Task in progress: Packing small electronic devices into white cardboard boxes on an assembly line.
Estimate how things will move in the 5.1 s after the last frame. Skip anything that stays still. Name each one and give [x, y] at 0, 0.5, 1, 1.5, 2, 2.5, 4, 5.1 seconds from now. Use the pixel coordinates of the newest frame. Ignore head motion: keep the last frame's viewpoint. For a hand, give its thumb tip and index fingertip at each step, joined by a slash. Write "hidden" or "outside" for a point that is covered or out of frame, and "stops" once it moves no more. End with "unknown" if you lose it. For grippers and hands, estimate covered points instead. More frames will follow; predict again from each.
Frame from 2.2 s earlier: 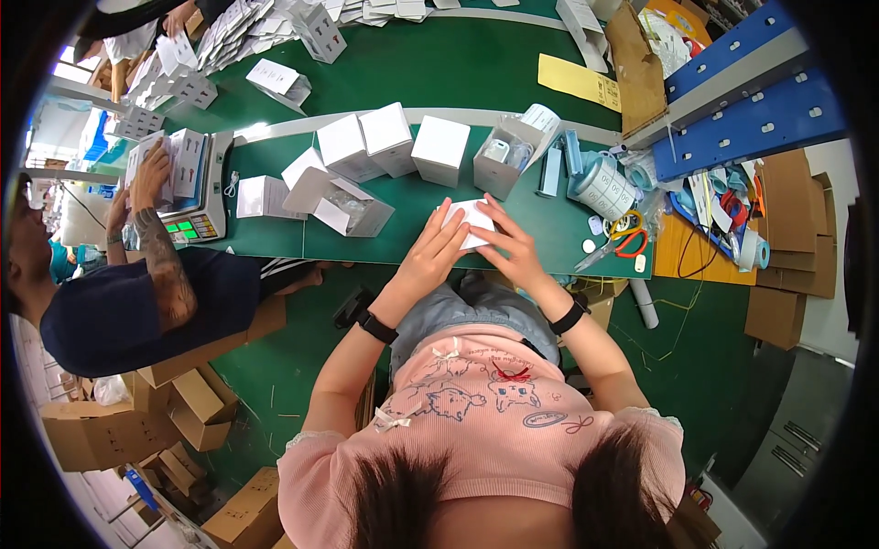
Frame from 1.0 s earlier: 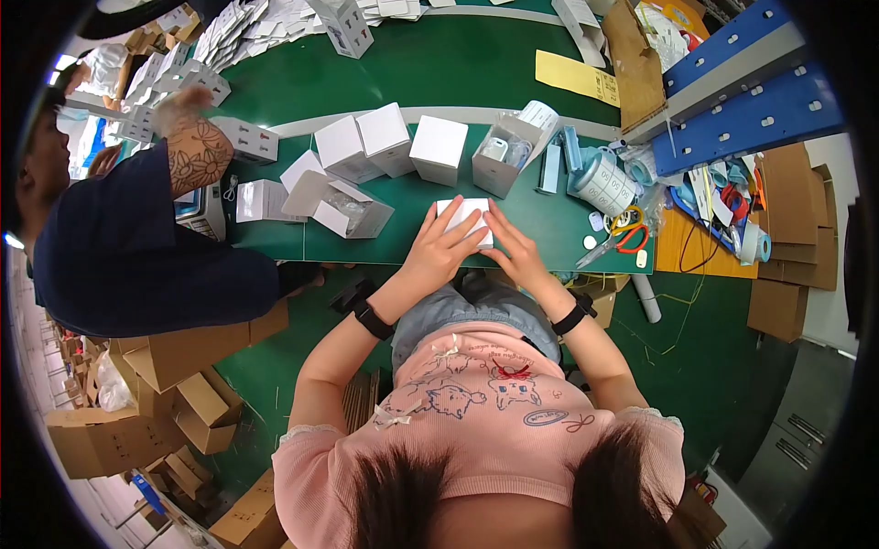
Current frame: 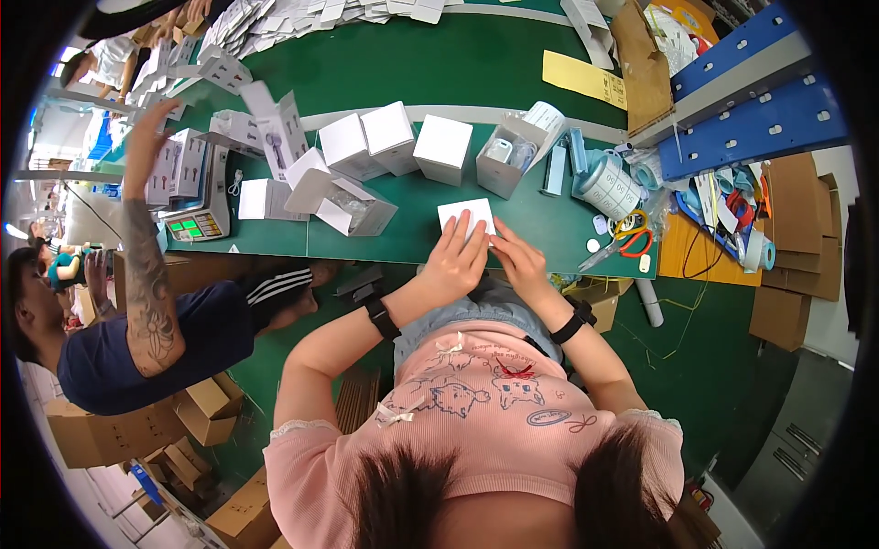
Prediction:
white cardboard box: [467, 221] [465, 227] [420, 208] [344, 204] stops
white cardboard box: [224, 69] [224, 69] [224, 69] [224, 69] [224, 69] [276, 58] [462, 217] [472, 229]
open white cardboard box: [346, 206] [346, 206] [339, 215] [309, 222] [296, 223] stops
left hand: [475, 259]/[482, 237] [469, 264]/[478, 242] [371, 233]/[320, 221] [344, 240]/[298, 233] [220, 205]/[207, 175] [262, 29]/[236, 39] [443, 218]/[428, 184] [470, 262]/[473, 227]
right hand: [495, 250]/[494, 236] [476, 254]/[482, 212] [434, 239]/[446, 189] [394, 240]/[398, 191] outside [601, 247]/[596, 248] [466, 256]/[483, 201] [489, 254]/[483, 223]

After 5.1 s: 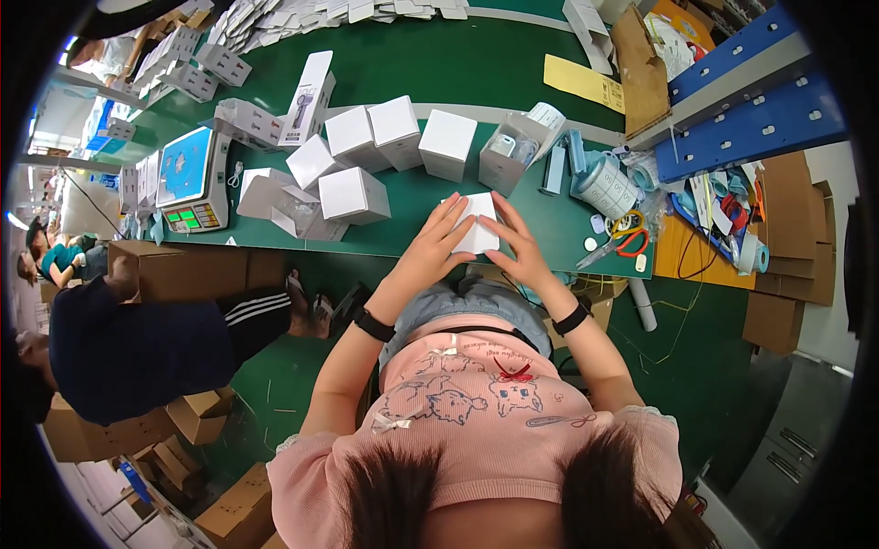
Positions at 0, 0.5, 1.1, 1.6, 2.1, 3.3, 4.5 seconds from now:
white cardboard box: [474, 224] [476, 219] [476, 218] [457, 210] [385, 170] stops
white cardboard box: [510, 155] [510, 155] [510, 155] [510, 155] [523, 166] [519, 218] [521, 213]
left hand: [472, 256]/[476, 221] [478, 249]/[479, 222] [477, 246]/[481, 225] [450, 233]/[459, 217] [413, 207]/[410, 177] [514, 235]/[513, 209] [521, 241]/[528, 219]
right hand: [491, 248]/[485, 217] [490, 245]/[486, 233] [489, 255]/[483, 244] [490, 244]/[501, 216] [515, 195]/[539, 151] [523, 238]/[531, 214] [540, 240]/[535, 227]

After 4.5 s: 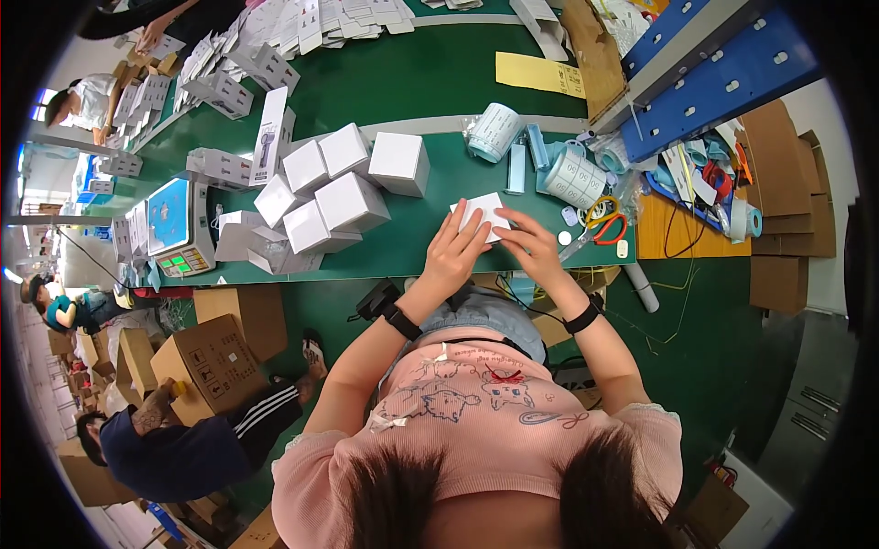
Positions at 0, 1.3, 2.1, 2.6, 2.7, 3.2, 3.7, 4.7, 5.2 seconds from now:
white cardboard box: [481, 218] [395, 227] stops
white cardboard box: [224, 93] [224, 93] [244, 72] [180, 136] [329, 211] [509, 250] [483, 214] [496, 217] [496, 212]
white cardboard box: [268, 69] [268, 69] [312, 24] [543, 126] [534, 169] [471, 153] stops
left hand: [486, 246]/[488, 223] [168, 71]/[145, 66] [220, 54]/[213, 46] [88, 131]/[77, 75] [237, 189]/[241, 110] [494, 229]/[513, 205] [458, 229]/[444, 202] [490, 248]/[488, 224] [489, 238]/[499, 216]
right hand: [504, 242]/[496, 230] [461, 223]/[454, 173] [326, 20]/outside [552, 140]/[576, 84] [539, 178]/[565, 131] [501, 166]/[514, 123] [525, 224]/[517, 204] [514, 241]/[514, 215] [516, 236]/[508, 219]

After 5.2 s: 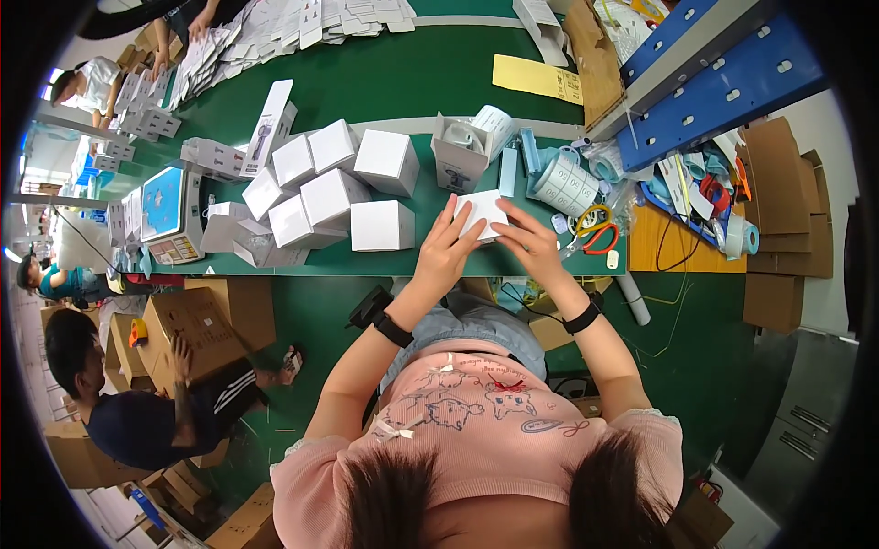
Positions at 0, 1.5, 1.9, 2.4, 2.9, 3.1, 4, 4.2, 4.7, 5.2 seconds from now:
white cardboard box: [481, 215] [423, 207] [427, 204] [419, 204] stops
white cardboard box: [459, 155] [459, 155] [475, 155] [525, 239] [516, 218] [512, 227] [506, 242] [507, 239] stops
left hand: [473, 242]/[484, 219] [405, 244]/[398, 222] [427, 243]/[430, 225] [513, 263]/[504, 194] [507, 249]/[484, 206] [496, 247]/[487, 213] [488, 265]/[496, 236] [493, 265]/[501, 237] [495, 260]/[511, 238] [492, 258]/[510, 241]
right hand: [501, 240]/[493, 223] [477, 229]/[488, 186] [473, 175]/[502, 121] [533, 245]/[517, 211] [527, 234]/[537, 207] [516, 245]/[522, 227] [518, 272]/[531, 225] [513, 268]/[513, 232] [521, 258]/[516, 236] [517, 261]/[517, 229]

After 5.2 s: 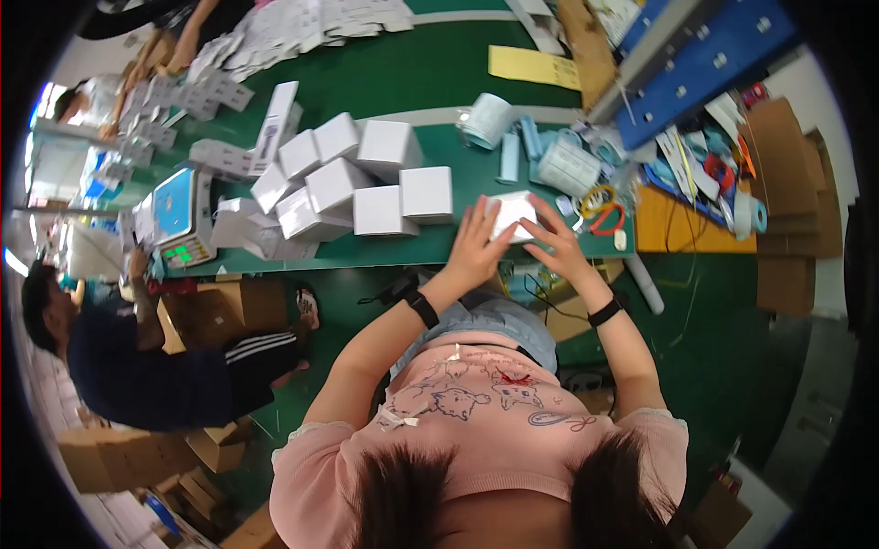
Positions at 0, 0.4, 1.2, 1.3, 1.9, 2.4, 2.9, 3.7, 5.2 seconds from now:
white cardboard box: [299, 215] [299, 215] [299, 215] [299, 215] [261, 223] [239, 216] stops
white cardboard box: [380, 210] [380, 210] [380, 210] [380, 210] [380, 210] [380, 210] [315, 230] [294, 211] [294, 211]
white cardboard box: [426, 194] [426, 194] [426, 194] [426, 194] [426, 194] [426, 194] [349, 207] [323, 186] [323, 186]
white cardboard box: [512, 217] [501, 210] [488, 206] [475, 206] [443, 214] [422, 210] [393, 214] [367, 190] [367, 190]
white cardboard box: hidden [187, 97] [187, 97] [187, 97] [187, 97] [187, 97] [187, 97] [259, 71] [474, 174]
white cardboard box: hidden [216, 83] [216, 83] [216, 83] [216, 83] [216, 83] [216, 83] [283, 45] [420, 106]
open white cardboard box: [268, 237] [268, 237] [249, 235] [244, 233] [222, 229] [212, 226] stops
white cardboard box: [389, 147] [389, 147] [389, 147] [389, 147] [389, 147] [389, 147] [378, 155] [370, 143] [370, 143]
white cardboard box: [272, 188] [272, 188] [272, 188] [272, 188] [251, 185] [235, 178] stops
white cardboard box: [233, 220] [233, 220] [233, 220] [233, 220] [221, 195] [211, 190] stops
left hand: [501, 244]/[517, 225] [476, 262]/[482, 242] [297, 250]/[257, 245] [289, 251]/[265, 241] [265, 252]/[250, 241] [349, 249]/[366, 252] [361, 220]/[380, 205] [231, 41]/[220, 71] [470, 146]/[474, 133]
right hand: [525, 246]/[523, 213] [492, 243]/[506, 197] [463, 233]/[483, 193] [450, 231]/[474, 188] [422, 244]/[441, 205] [461, 153]/[468, 147] [424, 155]/[407, 152] [297, 66]/[307, 28] [504, 190]/[496, 165]

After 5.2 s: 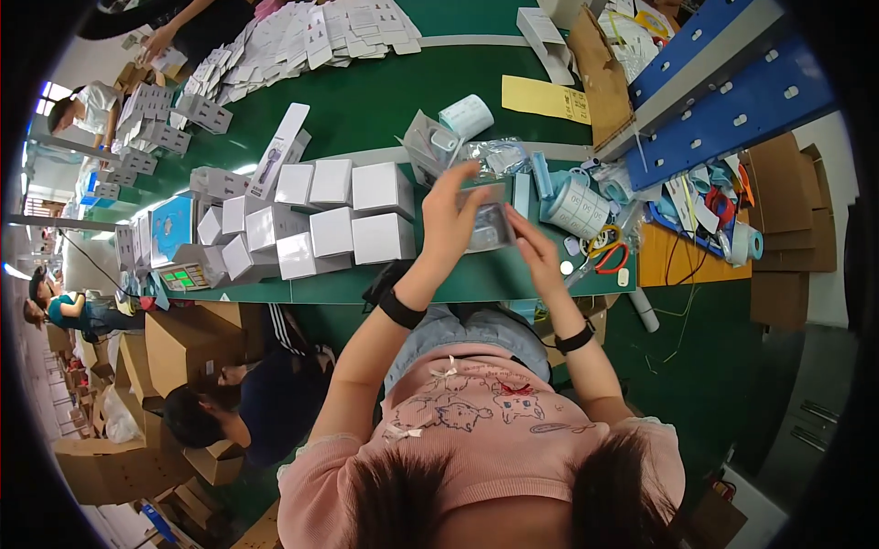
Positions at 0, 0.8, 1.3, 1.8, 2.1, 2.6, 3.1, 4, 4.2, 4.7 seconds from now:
white cardboard box: [485, 220] [479, 226] [485, 234] [455, 218] [452, 214] [465, 221] [459, 222] [458, 224] [450, 220] [374, 190]
white cardboard box: [430, 148] [430, 148] [430, 148] [430, 148] [430, 148] [430, 148] [430, 148] [430, 148] [430, 148] [463, 127]
light blue label roll: [467, 118] [467, 118] [476, 88] [529, 192] [482, 196] stops
left hand: [484, 195]/[488, 181] [477, 232]/[453, 205] [482, 239]/[462, 213] [454, 224]/[426, 197] [442, 222]/[406, 199] [449, 250]/[449, 233] [457, 251]/[455, 221] [456, 246]/[460, 222] [452, 247]/[454, 222] [324, 223]/[295, 162]
right hand: [517, 240]/[508, 212] [528, 146]/[523, 111] [485, 107]/[485, 74] [536, 194]/[559, 157] [483, 228]/[482, 205] [480, 233]/[477, 203] [474, 247]/[460, 223] [487, 233]/[481, 197] [453, 183]/[475, 119] [467, 152]/[505, 105]

